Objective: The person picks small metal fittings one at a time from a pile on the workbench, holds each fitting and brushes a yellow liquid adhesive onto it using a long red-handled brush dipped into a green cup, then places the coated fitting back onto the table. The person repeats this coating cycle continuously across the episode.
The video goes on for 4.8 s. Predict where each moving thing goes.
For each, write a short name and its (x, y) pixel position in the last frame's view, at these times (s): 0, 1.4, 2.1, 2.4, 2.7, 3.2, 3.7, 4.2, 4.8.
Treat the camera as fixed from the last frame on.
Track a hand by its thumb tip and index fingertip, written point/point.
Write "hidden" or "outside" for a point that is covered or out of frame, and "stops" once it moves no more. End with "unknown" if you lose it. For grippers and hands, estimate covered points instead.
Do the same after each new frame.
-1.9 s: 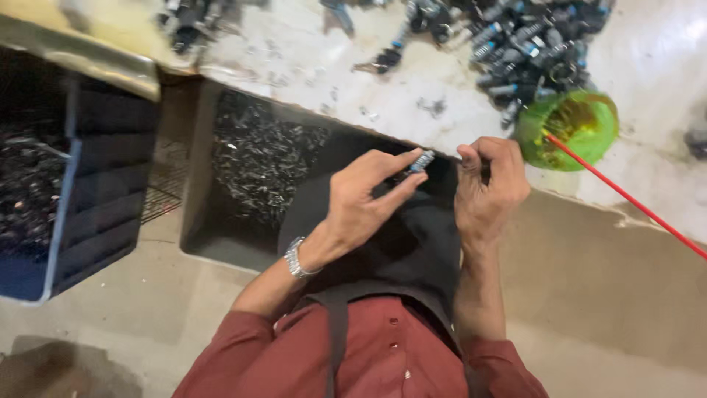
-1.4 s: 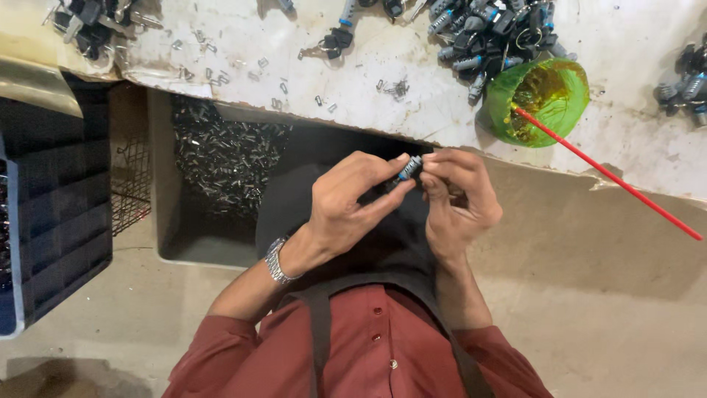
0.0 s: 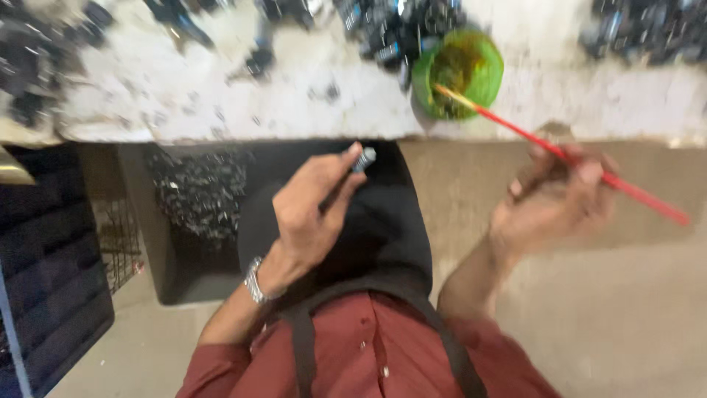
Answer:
long red-handled brush: (561, 154) (533, 121) (533, 121) (533, 121) (533, 121) (555, 131) (561, 154) (548, 152) (533, 119)
grey-blue lock cylinder with key: (262, 49) (247, 70) (315, 139) (357, 157) (363, 154) (358, 159) (363, 149) (358, 152) hidden
grey-blue lock cylinder with key: (192, 30) (192, 30) (192, 30) (192, 30) (192, 30) (192, 30) (192, 30) (192, 30) (262, 98)
left hand: (360, 176)/(353, 148) (256, 79)/(240, 59) (320, 152)/(303, 120) (355, 175)/(345, 147) (350, 173)/(345, 152) (355, 174)/(349, 148) (364, 164)/(352, 138) (359, 166)/(345, 143) (184, 28)/outside
right hand: (594, 168)/(571, 155) (332, 151)/(336, 101) (372, 123)/(378, 116) (372, 153)/(378, 147) (375, 158)/(383, 152) (570, 128)/(553, 120) (608, 165)/(581, 153) (603, 167)/(567, 155) (395, 156)/(397, 146)

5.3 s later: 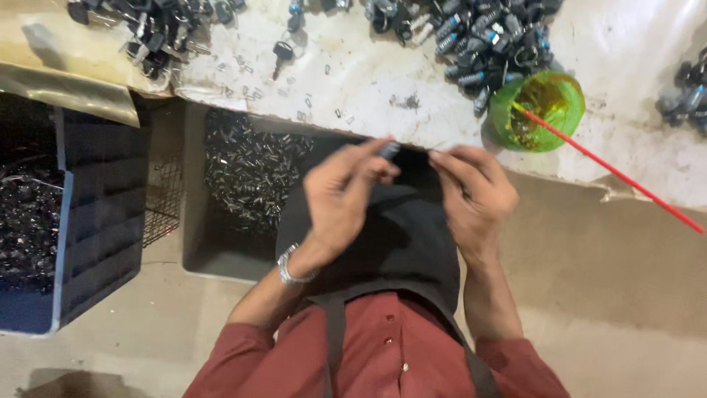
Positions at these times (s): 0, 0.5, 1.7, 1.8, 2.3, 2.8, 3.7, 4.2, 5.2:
long red-handled brush: (608, 168) (608, 168) (615, 210) (587, 208) (595, 174) stops
grey-blue lock cylinder with key: (387, 151) (429, 184) (436, 169) (445, 169) (368, 158) hidden hidden hidden hidden
grey-blue lock cylinder with key: (294, 22) (294, 22) (294, 22) (294, 22) (294, 22) (321, 69) (365, 143) (388, 155) hidden
left hand: (378, 163)/(382, 137) (421, 198)/(422, 176) (432, 183)/(432, 156) (438, 184)/(438, 157) (363, 169)/(360, 147) (307, 13)/outside (382, 158)/(372, 132) (395, 168)/(387, 142) (256, 170)/(252, 150)
right hand: (435, 161)/(440, 150) (442, 183)/(450, 178) (681, 232)/(623, 222) (650, 229)/(607, 222) (653, 207)/(618, 188) (429, 164)/(437, 144) (429, 142)/(434, 116) (413, 163)/(439, 119) (400, 137)/(425, 97)

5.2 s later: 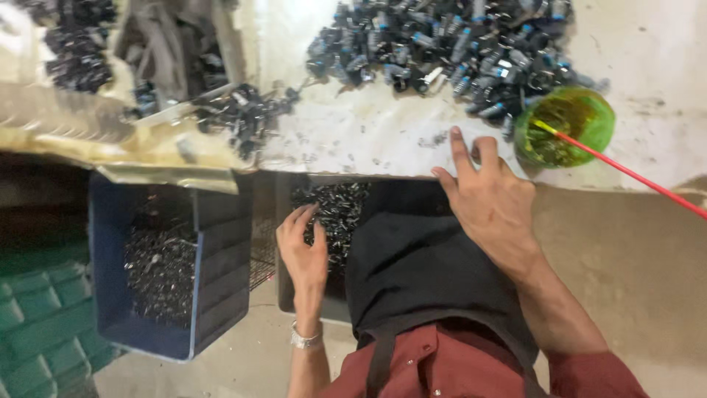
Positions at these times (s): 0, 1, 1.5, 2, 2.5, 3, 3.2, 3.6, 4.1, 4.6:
long red-handled brush: (625, 171) (625, 171) (625, 171) (625, 171) (625, 171) (625, 171) (625, 171) (640, 189) (574, 217) (632, 178)
grey-blue lock cylinder with key: hidden hidden hidden (401, 122) (466, 167) (469, 178) (471, 180) (447, 187) (449, 190) hidden
left hand: (322, 218)/(317, 202) (407, 83)/(410, 52) (397, 94)/(388, 77) (409, 136)/(413, 114) (463, 192)/(464, 154) (464, 208)/(461, 175) (461, 207)/(463, 179) (450, 201)/(440, 176) (451, 206)/(441, 180) (389, 202)/(380, 183)
right hand: (440, 173)/(457, 134) (458, 183)/(454, 171) (476, 173)/(474, 161) (489, 164)/(487, 150) (481, 171)/(481, 166) (482, 182)/(488, 171) (486, 185)/(492, 176) (654, 161)/(629, 165) (635, 214)/(600, 225) (624, 169)/(634, 168)

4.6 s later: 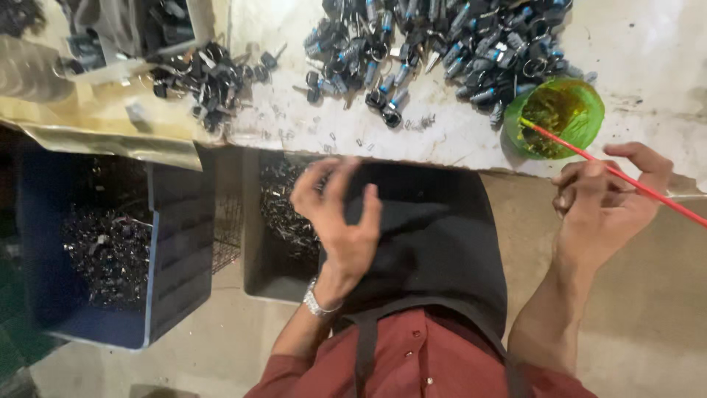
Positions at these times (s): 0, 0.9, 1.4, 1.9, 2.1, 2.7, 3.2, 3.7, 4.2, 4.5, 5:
long red-handled brush: (616, 174) (633, 179) (633, 179) (633, 179) (633, 179) (646, 203) (564, 212) (630, 169) stops
grey-blue lock cylinder with key: hidden hidden (391, 152) (438, 180) (440, 179) (449, 188) (444, 182) hidden hidden hidden hidden
grey-blue lock cylinder with key: hidden hidden (376, 115) (376, 115) (376, 115) (376, 115) (376, 115) (376, 115) (375, 159) (399, 173) (421, 174)
left hand: (372, 185)/(365, 165) (381, 99)/(376, 74) (397, 161)/(384, 140) (437, 190)/(423, 171) (436, 190)/(425, 175) (447, 198)/(437, 179) (446, 194)/(432, 176) (384, 165)/(376, 144) (383, 163)/(367, 152) (406, 184)/(392, 157) (424, 189)/(412, 163)
right hand: (601, 164)/(609, 164) (456, 141)/(456, 129) (451, 147)/(453, 140) (455, 179)/(460, 170) (454, 181)/(462, 174) (693, 214)/(658, 202) (625, 229)/(597, 216) (528, 168)/(527, 175) (453, 150)/(457, 138) (450, 146)/(449, 140) (461, 156)/(460, 147)

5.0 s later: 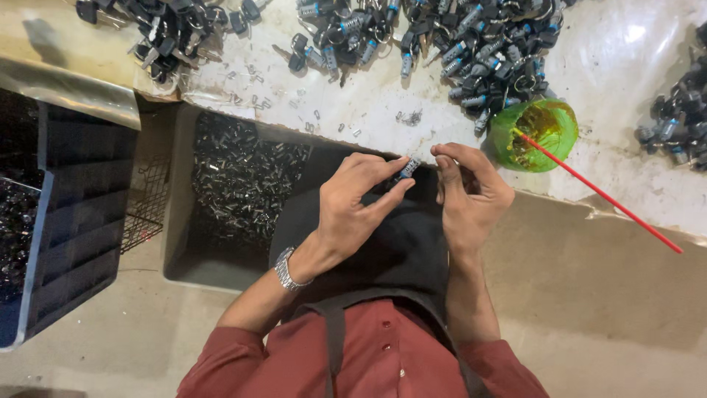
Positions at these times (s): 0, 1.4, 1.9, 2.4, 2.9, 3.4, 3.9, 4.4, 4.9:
long red-handled brush: (598, 191) (643, 233) (537, 216) (587, 180) stops
grey-blue lock cylinder with key: (408, 169) (430, 183) (438, 182) hidden hidden hidden hidden hidden hidden
grey-blue lock cylinder with key: (407, 63) (407, 63) (407, 63) (407, 63) (385, 88) (412, 176) (391, 193) (414, 215) (424, 216)
left hand: (406, 184)/(402, 157) (427, 194)/(425, 172) (437, 192)/(436, 169) (370, 142)/(392, 133) (378, 100)/(374, 88) (399, 198)/(396, 181) (383, 202)/(385, 187) (416, 226)/(411, 204) (419, 223)/(416, 206)
right hand: (443, 156)/(444, 148) (657, 235)/(639, 223) (585, 238)/(559, 227) (551, 185)/(542, 187) (417, 171)/(430, 150) (422, 189)/(421, 183) (424, 196)/(425, 188) (425, 218)/(431, 214) (440, 208)/(452, 208)

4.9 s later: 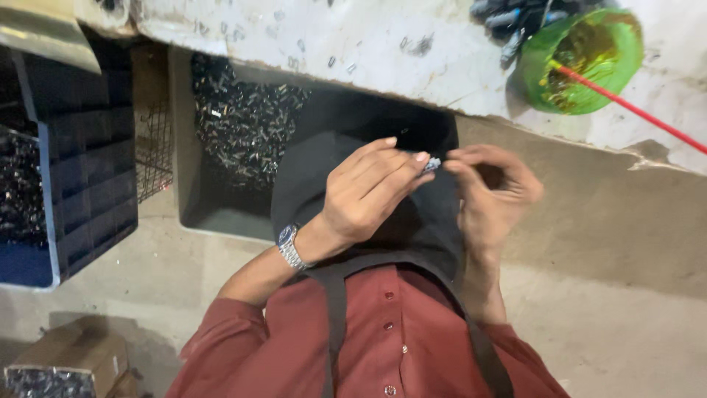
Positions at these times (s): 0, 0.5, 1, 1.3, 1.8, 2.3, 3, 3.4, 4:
long red-handled brush: (641, 114) (672, 170) (603, 183) (630, 181) (678, 132) (678, 132) (678, 132) (678, 132) outside
grey-blue lock cylinder with key: (430, 165) (421, 135) (454, 135) (444, 138) hidden hidden hidden hidden hidden
grey-blue lock cylinder with key: hidden hidden hidden hidden hidden (323, 43) (426, 124) (436, 125) (439, 124)
left hand: (425, 173)/(421, 152) (416, 149)/(416, 121) (443, 153)/(442, 124) (430, 154)/(425, 128) outside (329, 62)/(315, 22) (420, 140)/(417, 110) (422, 143)/(422, 122) (429, 134)/(439, 105)
right hand: (453, 153)/(467, 154) (688, 160)/(657, 153) (656, 202)/(613, 189) (671, 206)/(637, 190) (535, 126)/(528, 136) (411, 100)/(424, 54) (448, 125)/(460, 118) (443, 129)/(460, 127) outside/(669, 163)

